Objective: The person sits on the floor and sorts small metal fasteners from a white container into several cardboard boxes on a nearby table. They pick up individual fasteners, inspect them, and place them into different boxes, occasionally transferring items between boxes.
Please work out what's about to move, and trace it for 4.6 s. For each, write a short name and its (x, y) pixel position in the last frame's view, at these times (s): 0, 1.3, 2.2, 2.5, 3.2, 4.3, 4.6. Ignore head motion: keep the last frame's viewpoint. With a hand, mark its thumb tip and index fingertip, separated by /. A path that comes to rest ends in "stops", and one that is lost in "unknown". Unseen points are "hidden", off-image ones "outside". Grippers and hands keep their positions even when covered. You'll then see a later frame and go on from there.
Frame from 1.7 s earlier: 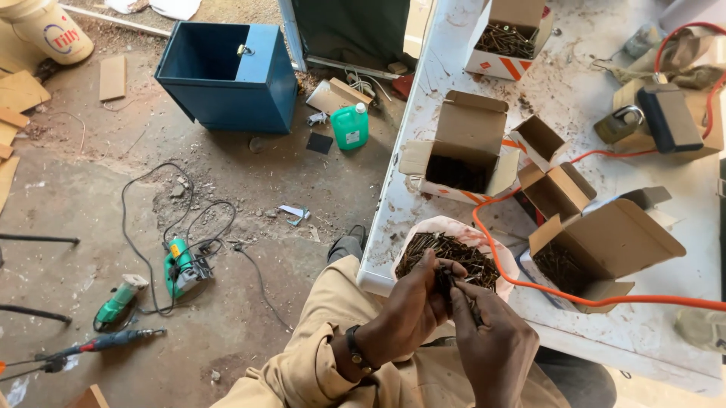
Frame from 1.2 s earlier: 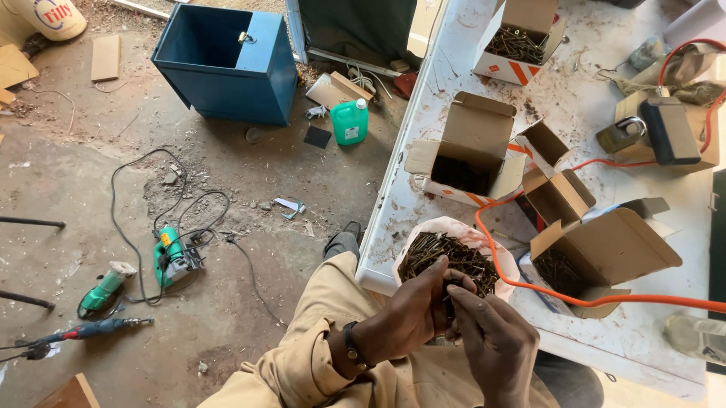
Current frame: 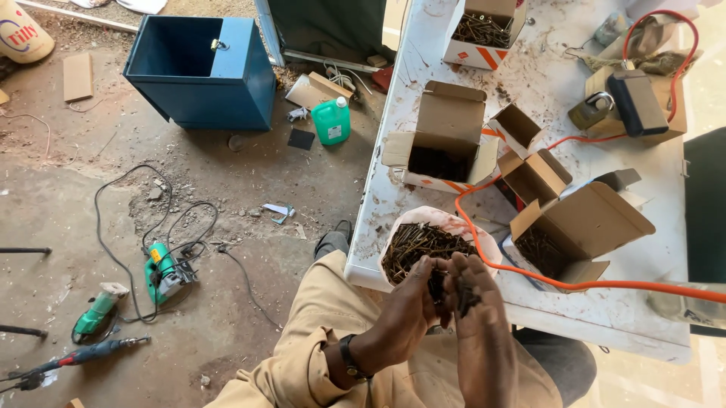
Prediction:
left hand: (428, 258)/(452, 269) (474, 151)/(472, 160) (371, 215)/(397, 200) (373, 207)/(396, 203) (376, 203)/(392, 208) stops
right hand: (486, 307)/(471, 258) (424, 288)/(428, 275) (410, 271)/(413, 262) (412, 263)/(407, 255) (435, 256)/(435, 259) (401, 245)/(394, 237) (412, 274)/(422, 273)

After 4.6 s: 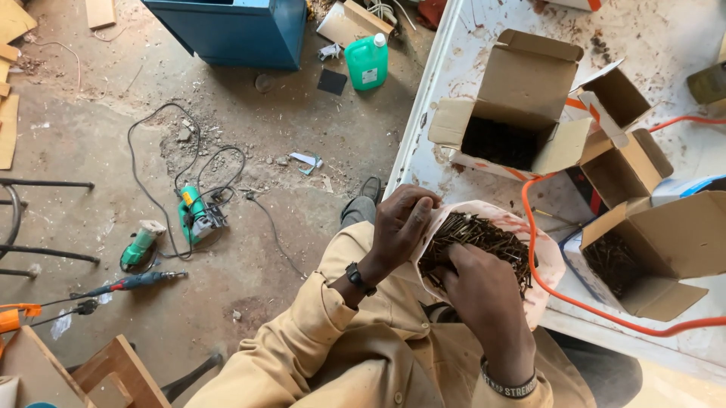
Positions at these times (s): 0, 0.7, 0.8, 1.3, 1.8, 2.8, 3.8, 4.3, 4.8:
handful of dark screws: hidden hidden hidden (556, 319) (555, 302) hidden (527, 282) (538, 284) (558, 303)
right hand: (452, 274)/(464, 277) (493, 276)/(484, 251) (497, 275)/(498, 267) (580, 290)/(575, 293) (563, 280)/(562, 272) (487, 254)/(493, 248) (526, 271)/(518, 276) (558, 257)/(525, 278) (577, 267)/(569, 277)

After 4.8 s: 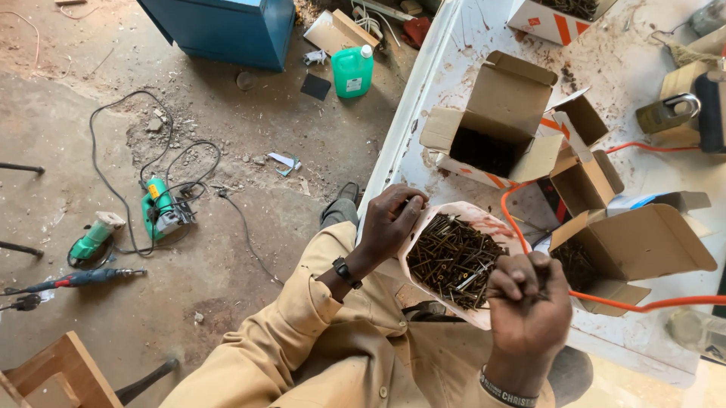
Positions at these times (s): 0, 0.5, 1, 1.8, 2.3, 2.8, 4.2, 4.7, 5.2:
white plastic container of screws: (461, 261) (471, 245) (471, 245) (471, 245) (471, 245) (471, 245) (461, 270) (464, 271) (456, 238)
handful of dark screws: (533, 292) (493, 268) (507, 272) (512, 283) (505, 277) (502, 285) hidden hidden hidden
left hand: (417, 198)/(424, 201) (443, 240)/(444, 231) (501, 285)/(486, 286) (495, 279)/(488, 278) (492, 281)/(491, 278) (525, 295)/(517, 288) (418, 250)/(435, 215) (414, 258)/(437, 218) (391, 243)/(400, 208)
right hand: (550, 260)/(543, 269) (526, 266)/(507, 251) (530, 265)/(501, 248) (551, 278)/(506, 239) (553, 283)/(512, 237) (515, 271)/(505, 247) (483, 247)/(480, 255) (536, 246)/(523, 251) (438, 223)/(434, 212)

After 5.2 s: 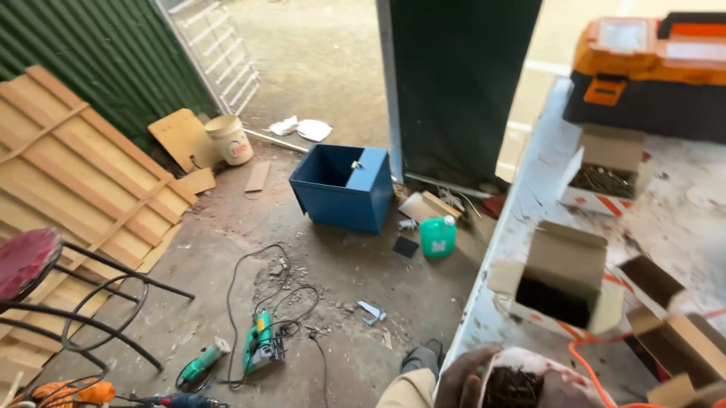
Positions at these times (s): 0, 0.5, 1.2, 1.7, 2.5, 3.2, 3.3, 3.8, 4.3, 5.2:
white plastic container of screws: (524, 388) (525, 395) outside (518, 405) (515, 402) (520, 406) (519, 405) outside (520, 398) outside
right hand: (504, 369)/(499, 357) (535, 379)/(533, 369) (582, 405)/(571, 376) (510, 382)/(502, 369) (518, 392)/(512, 381) (543, 392)/(540, 385) (521, 399)/(532, 382) outside outside outside

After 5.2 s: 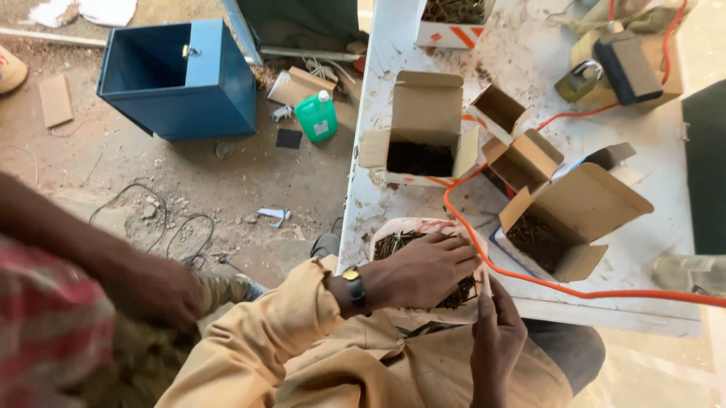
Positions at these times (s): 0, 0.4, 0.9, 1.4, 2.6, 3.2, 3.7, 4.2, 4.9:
orange power cord: (470, 231) (470, 231) (470, 231) (470, 231) (470, 231) (470, 234) (483, 242) stops
left hand: (463, 284)/(479, 264) (427, 279)/(416, 285) (441, 267)/(432, 276) (426, 265)/(426, 270) (442, 276)/(427, 283) (459, 268)/(463, 273) (463, 265)/(453, 269) (458, 237)/(455, 244) (470, 278)/(445, 260)

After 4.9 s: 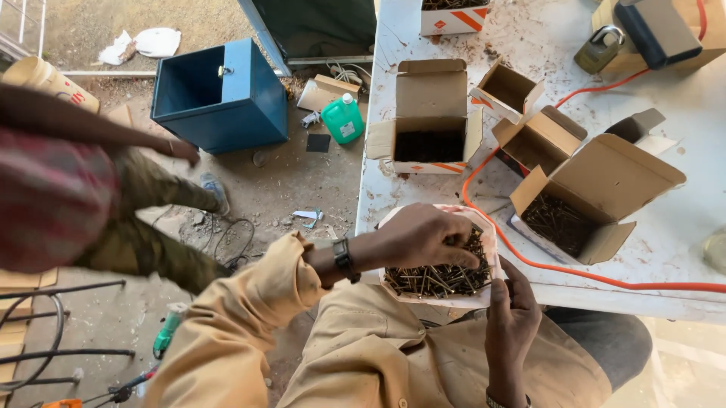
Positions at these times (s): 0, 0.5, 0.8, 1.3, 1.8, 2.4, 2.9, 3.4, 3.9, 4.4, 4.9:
single small screw: hidden hidden hidden hidden hidden hidden hidden (449, 245) (451, 280) (439, 305) hidden
left hand: (475, 260)/(451, 244) (436, 224)/(420, 234) (441, 226)/(424, 236) (432, 225)/(423, 228) (433, 225)/(422, 233) (419, 233)/(414, 237) (419, 225)/(412, 226) (447, 248)/(447, 248) (447, 287)/(451, 284) (428, 303)/(431, 306) (384, 327)/(392, 337)
right hand: (499, 279)/(501, 259) (501, 282)/(502, 261) (501, 282)/(504, 262) (500, 282)/(503, 263) (500, 282)/(503, 261) (500, 283)/(502, 263) (500, 283)/(503, 263) (481, 289)/(503, 281) (524, 304)/(514, 304) (440, 313)/(443, 314) (393, 353)/(400, 347)

